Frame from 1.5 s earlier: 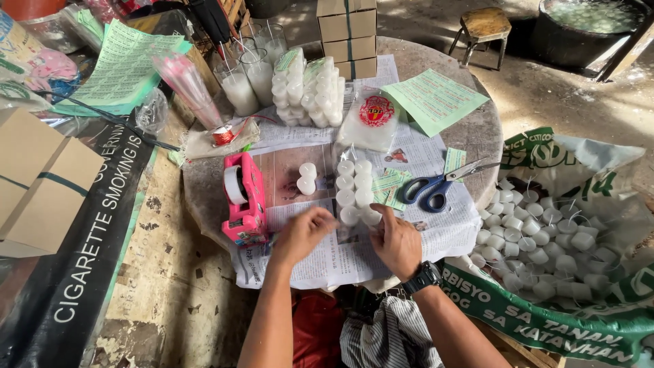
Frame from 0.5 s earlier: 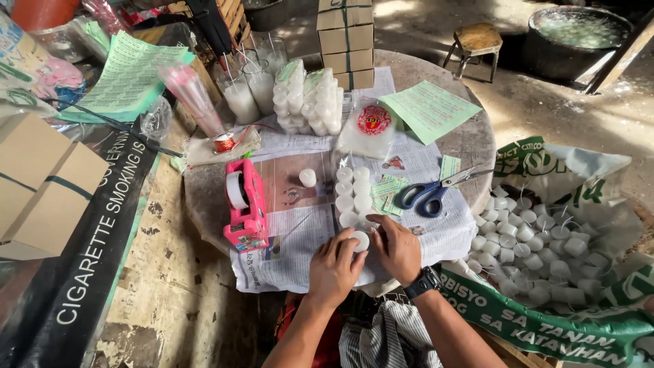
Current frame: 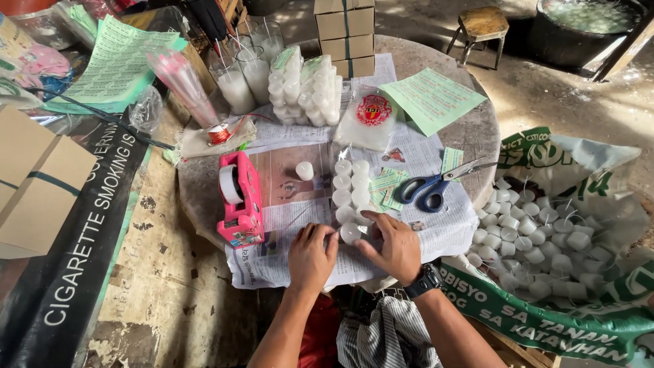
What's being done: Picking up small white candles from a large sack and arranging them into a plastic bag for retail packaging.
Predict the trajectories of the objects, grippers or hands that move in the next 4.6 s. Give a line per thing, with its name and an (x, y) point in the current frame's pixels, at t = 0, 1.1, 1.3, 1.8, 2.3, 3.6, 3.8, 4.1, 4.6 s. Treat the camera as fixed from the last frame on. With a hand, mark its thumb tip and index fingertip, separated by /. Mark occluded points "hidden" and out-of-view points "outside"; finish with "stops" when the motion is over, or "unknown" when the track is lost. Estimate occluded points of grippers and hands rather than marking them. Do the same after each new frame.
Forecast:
small white candle: (350, 233) (332, 221) stops
small white candle: (305, 171) (328, 208) (365, 252) (366, 235) (346, 225) stops
clear plastic bag of candles: (353, 197) (355, 196) (354, 199) (351, 196) (353, 197) (337, 193) (337, 197) (336, 193) (335, 187)
left hand: (337, 235)/(331, 233) (335, 217)/(320, 194) (367, 259)/(361, 241) (362, 246)/(357, 230) (342, 240)/(330, 242) (337, 242)/(324, 245) (338, 243)/(318, 241) (333, 237)/(323, 237) (340, 242)/(326, 234)
right hand: (357, 240)/(363, 215) (377, 234)/(378, 210) (379, 230)/(378, 214) (379, 235)/(376, 220) (364, 247)/(382, 230) (358, 243)/(370, 244) (355, 242)/(369, 237) (361, 237)/(368, 236) (389, 214)/(388, 203)

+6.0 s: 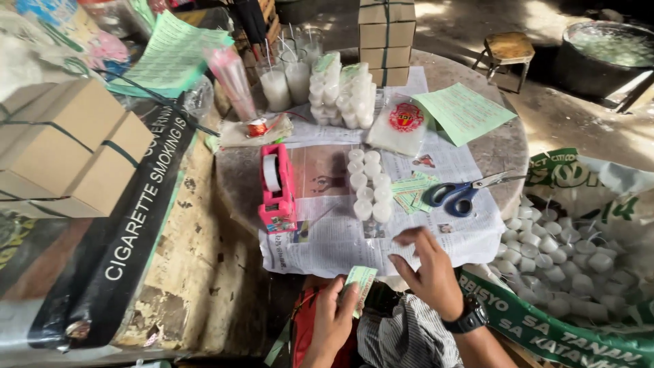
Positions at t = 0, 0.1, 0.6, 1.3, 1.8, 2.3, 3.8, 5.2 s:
clear plastic bag of candles: (370, 186) (370, 186) (365, 185) (358, 185) (355, 186) (350, 189) (355, 188) (362, 205)
small green paper label: (359, 285) (360, 281) (373, 242) (367, 213) (364, 216) (360, 216) (356, 199) (367, 204)
left hand: (360, 285)/(364, 284) (357, 284)/(361, 284) (369, 245)/(378, 242) (364, 225)/(367, 218) (366, 232)/(369, 225) (363, 232)/(369, 229) (373, 246)/(369, 229) (345, 221)/(356, 201)
right hand: (390, 256)/(394, 243) (384, 249)/(389, 222) (386, 227)/(383, 225) (376, 226)/(372, 223) (376, 224)/(373, 223) (374, 224)/(371, 223) (382, 230)/(377, 225) (399, 213)/(383, 214)

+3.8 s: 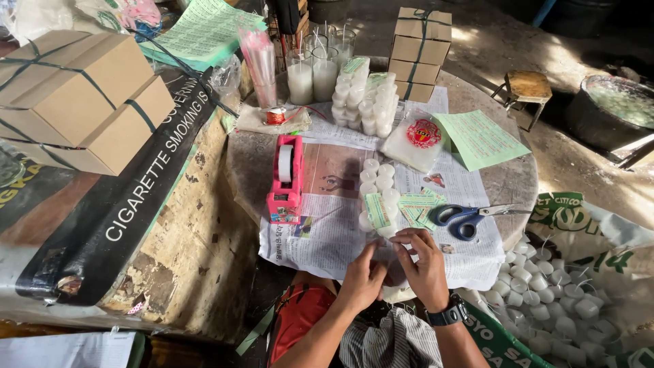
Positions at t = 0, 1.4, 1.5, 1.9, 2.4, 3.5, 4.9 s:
clear plastic bag of candles: (378, 199) (381, 217) (384, 221) (366, 235) (368, 235) (364, 225) (363, 219)
left hand: (385, 261)/(383, 243) (358, 230)/(372, 212) (357, 227)/(371, 213) (340, 233)/(350, 218) (334, 219)/(340, 205) (356, 247)/(359, 227) (354, 231)/(359, 217)
right hand: (398, 246)/(393, 240) (419, 232)/(401, 231) (430, 225)/(412, 227) (416, 220)/(404, 219) (441, 223)/(439, 219) (369, 250)/(375, 228) (367, 239)/(373, 217)

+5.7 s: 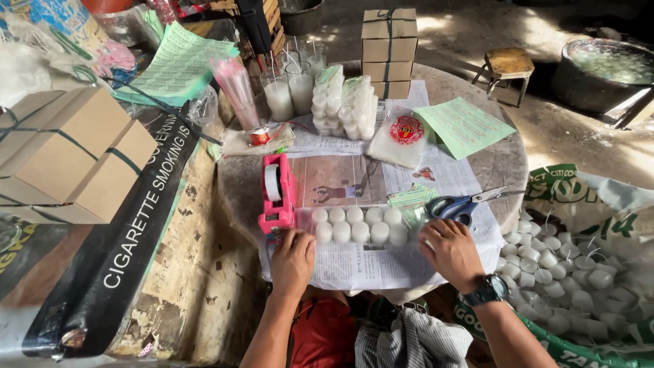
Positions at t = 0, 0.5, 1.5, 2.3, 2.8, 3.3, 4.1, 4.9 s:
left hand: (312, 242)/(311, 244) (310, 253)/(308, 250) (310, 248)/(313, 248) (317, 255)/(315, 251) (323, 255)/(320, 245) (341, 250)/(332, 244) (338, 245)/(339, 246) (322, 247)/(320, 246)
right hand: (418, 244)/(424, 241) (415, 235)/(411, 225) (401, 224)/(399, 209) (408, 248)/(411, 242) (411, 226)/(409, 218) (402, 219)/(398, 202) (413, 227)/(410, 228) (418, 240)/(423, 238)

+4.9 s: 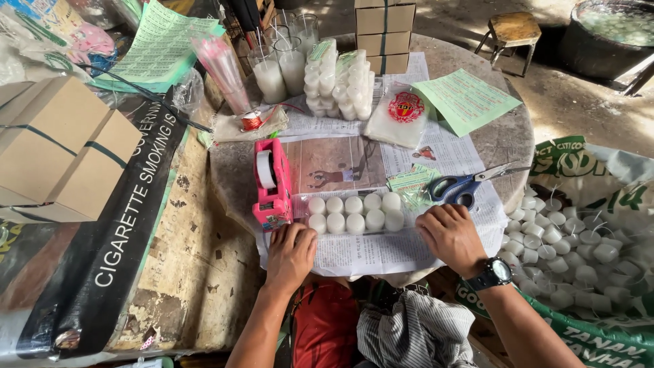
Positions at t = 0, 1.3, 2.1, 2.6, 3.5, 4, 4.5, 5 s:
right hand: (416, 226)/(421, 224) (405, 229)/(405, 220) (408, 223)/(408, 217) (409, 223)/(412, 220) (405, 223)/(404, 222) (406, 227)/(404, 220) (410, 227)/(410, 215) (399, 229)/(398, 210)

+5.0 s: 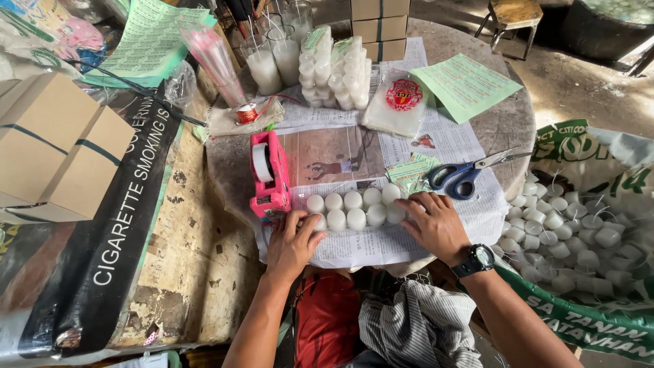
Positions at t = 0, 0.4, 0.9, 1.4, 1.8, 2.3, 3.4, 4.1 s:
left hand: (326, 234)/(318, 220) (322, 227)/(321, 229) (325, 229)/(323, 223) (322, 229)/(323, 223) (318, 231)/(320, 225) (317, 228)/(320, 225) (320, 242)/(320, 238) (311, 236)/(319, 235)
right hand: (400, 221)/(398, 202) (399, 220)/(395, 207) (398, 221)/(396, 210) (402, 218)/(401, 218) (401, 219)/(400, 217) (401, 219)/(399, 216) (407, 237)/(407, 232) (407, 227)/(410, 223)

